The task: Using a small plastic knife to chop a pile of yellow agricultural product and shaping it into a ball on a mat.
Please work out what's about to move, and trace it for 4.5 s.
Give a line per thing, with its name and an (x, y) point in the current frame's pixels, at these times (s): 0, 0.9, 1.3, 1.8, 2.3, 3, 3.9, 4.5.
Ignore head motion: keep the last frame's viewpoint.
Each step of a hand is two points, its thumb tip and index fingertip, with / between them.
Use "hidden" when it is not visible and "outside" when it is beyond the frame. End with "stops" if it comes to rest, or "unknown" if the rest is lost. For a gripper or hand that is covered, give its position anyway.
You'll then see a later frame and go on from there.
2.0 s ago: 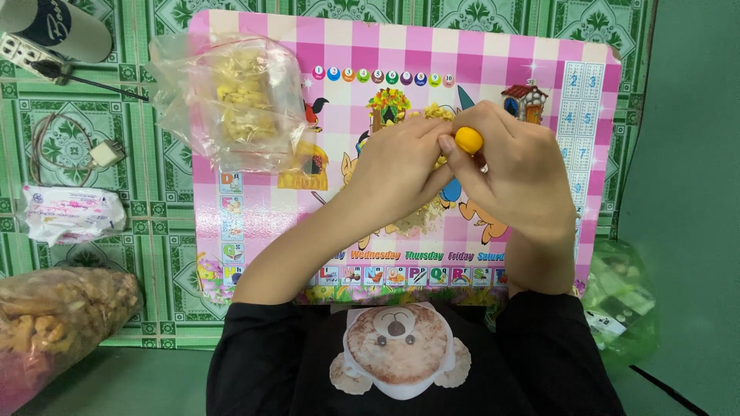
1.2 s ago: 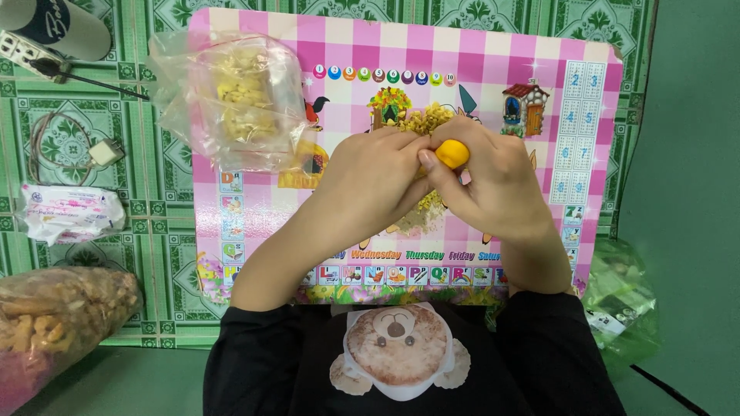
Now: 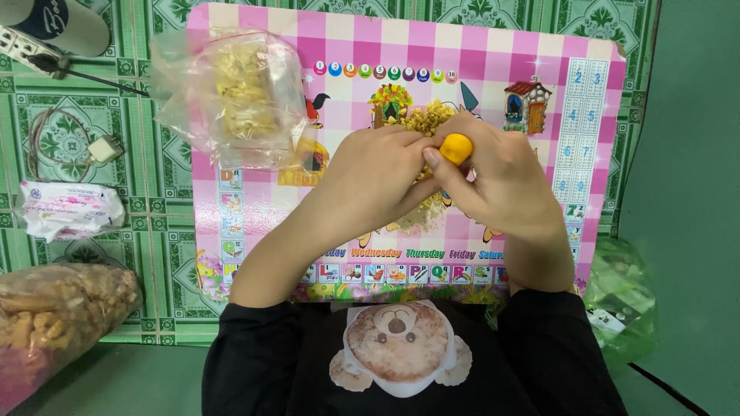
small knife with yellow handle: (454, 149) (466, 151) (469, 142) (473, 145) (454, 148) (433, 138) (450, 135) (454, 131)
left hand: (435, 178)/(426, 161) (445, 166)/(442, 158) (451, 158)/(449, 147) (458, 155)/(453, 153) (431, 161)/(425, 146) (410, 151)/(405, 139) (428, 140)/(420, 129) (432, 134)/(430, 123)
right hand: (435, 154)/(435, 146) (447, 147)/(444, 139) (453, 139)/(451, 131) (459, 142)/(458, 134) (428, 146)/(429, 143) (410, 139)/(411, 132) (423, 131)/(430, 125) (431, 126)/(437, 118)

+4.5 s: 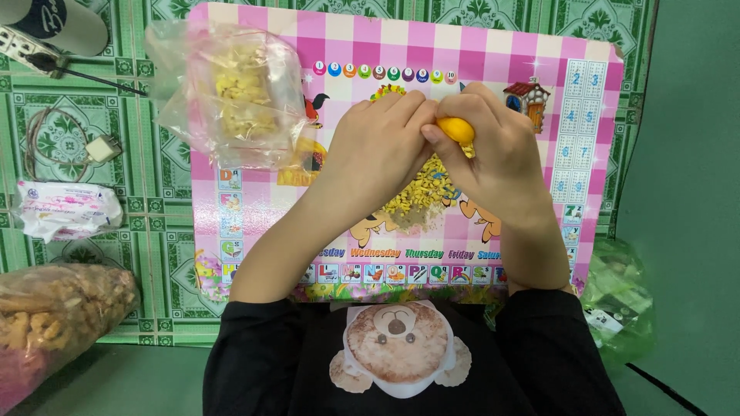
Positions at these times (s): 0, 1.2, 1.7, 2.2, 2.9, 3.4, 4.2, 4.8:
small knife with yellow handle: (453, 129) (470, 125) (467, 117) (467, 121) (454, 124) (459, 142) (453, 131) (436, 144)
left hand: (430, 132)/(429, 122) (454, 129)/(451, 124) (456, 123)/(452, 130) (462, 130)/(457, 124) (444, 131)/(428, 124) (450, 155)/(428, 146) (442, 145)/(425, 130) (427, 166)/(406, 157)
right hand: (430, 125)/(436, 116) (452, 122)/(458, 117) (453, 116)/(459, 107) (445, 115)/(462, 111) (427, 120)/(443, 112) (431, 138)/(442, 136) (425, 132)/(436, 123) (410, 149)/(416, 141)

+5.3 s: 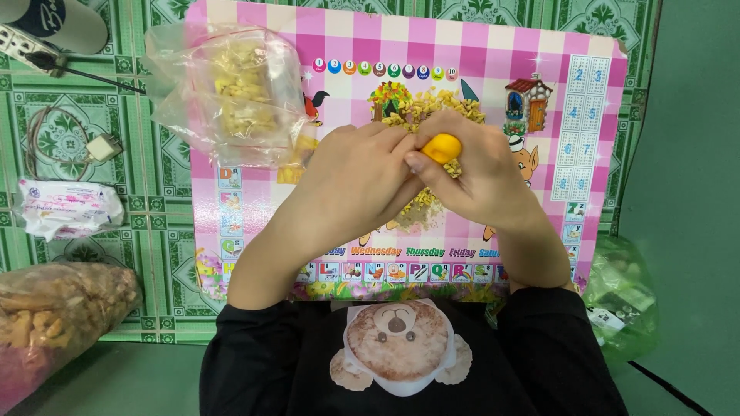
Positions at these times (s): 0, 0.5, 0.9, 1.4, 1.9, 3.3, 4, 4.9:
small knife with yellow handle: (439, 148) (426, 147) (426, 141) (426, 147) (434, 148) (446, 144) (445, 151) (456, 143)
left hand: (432, 171)/(414, 156) (417, 160)/(396, 157) (410, 147)/(394, 143) (416, 164)/(396, 155) (426, 171)/(401, 169) (437, 162)/(421, 152) (438, 173)/(417, 165) (448, 163)/(433, 150)
right hand: (408, 157)/(417, 145) (399, 151)/(408, 142) (399, 145)/(409, 130) (399, 153)/(405, 145) (409, 158)/(413, 145) (417, 151)/(430, 132) (421, 158)/(429, 137) (430, 149)/(444, 130)

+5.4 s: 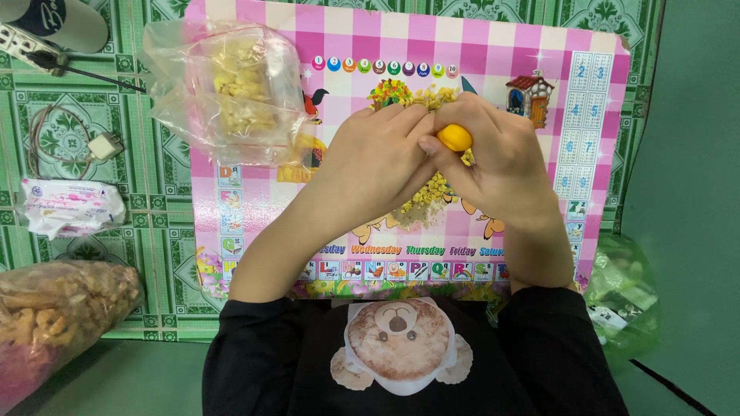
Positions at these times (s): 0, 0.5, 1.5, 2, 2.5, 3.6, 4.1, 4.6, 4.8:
small knife with yellow handle: (452, 138) (435, 135) (458, 128) (459, 121) (451, 126) (450, 126) (445, 120) (455, 127) (458, 132)
left hand: (446, 150)/(427, 141) (424, 150)/(408, 138) (448, 142)/(435, 126) (455, 136)/(438, 125) (440, 130)/(426, 123) (430, 128)/(420, 117) (431, 124)/(421, 113) (442, 142)/(430, 126) (444, 149)/(429, 136)
right hand: (422, 137)/(438, 126) (406, 140)/(415, 128) (428, 126)/(444, 115) (432, 117)/(451, 108) (423, 121)/(439, 114) (419, 123)/(435, 110) (415, 117)/(433, 106) (427, 126)/(442, 116) (428, 134)/(440, 124)

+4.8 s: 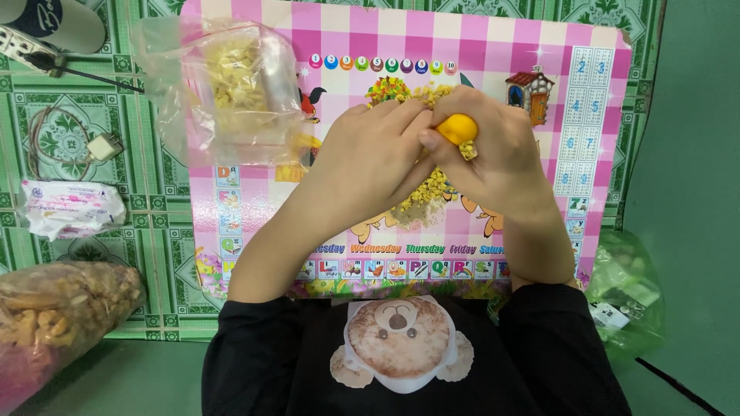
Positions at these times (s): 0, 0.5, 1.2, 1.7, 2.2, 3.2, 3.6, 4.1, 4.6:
small knife with yellow handle: (456, 129) (456, 134) (587, 126) (461, 198) (458, 193) (492, 164) (534, 165) (484, 171) (544, 160)
pile of chopped yellow bits: (421, 161) (421, 161) (421, 161) (410, 151) (408, 151) (406, 149) stops
left hand: (441, 147)/(426, 133) (446, 157)/(430, 138) (308, 114)/(308, 84) (337, 160)/(334, 145) (299, 147)/(297, 141) (281, 142)/(284, 140) stops
right hand: (424, 131)/(437, 121) (423, 138)/(435, 125) (621, 192)/(606, 170) (485, 251)/(473, 243) (483, 243)/(469, 236) (496, 209)/(495, 204) (534, 212)/(546, 198) (494, 214)/(494, 208) (582, 199)/(574, 188)

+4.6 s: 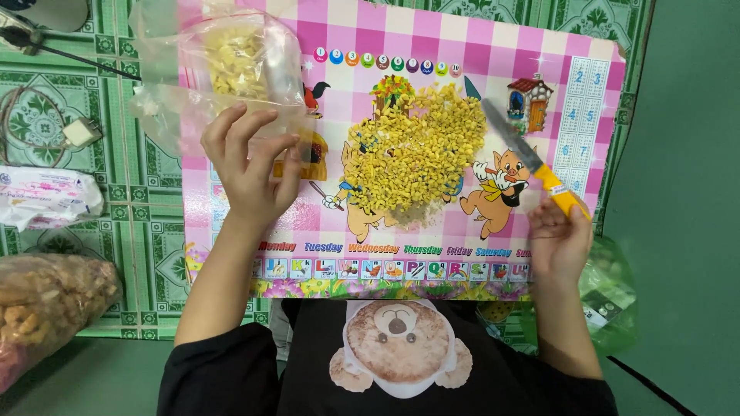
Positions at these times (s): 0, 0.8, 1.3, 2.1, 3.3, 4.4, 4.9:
small knife with yellow handle: (540, 169) (576, 146) (498, 158) (505, 99) (541, 144) (428, 207) (455, 214)
pile of chopped yellow bits: (413, 153) (413, 153) (416, 152) (417, 152) (419, 164) (431, 160) (429, 160)
left hand: (289, 143)/(295, 142) (290, 144)/(293, 141) (290, 143)/(295, 142) (316, 141)/(312, 130) (314, 145)/(305, 124) (312, 145)/(307, 124) (324, 154)/(311, 126)
right hand: (575, 208)/(568, 197) (578, 191)/(586, 180) (503, 189)/(517, 190) (528, 114)/(525, 101) (566, 158)/(561, 147) (443, 230)/(445, 218) (487, 210)/(480, 208)

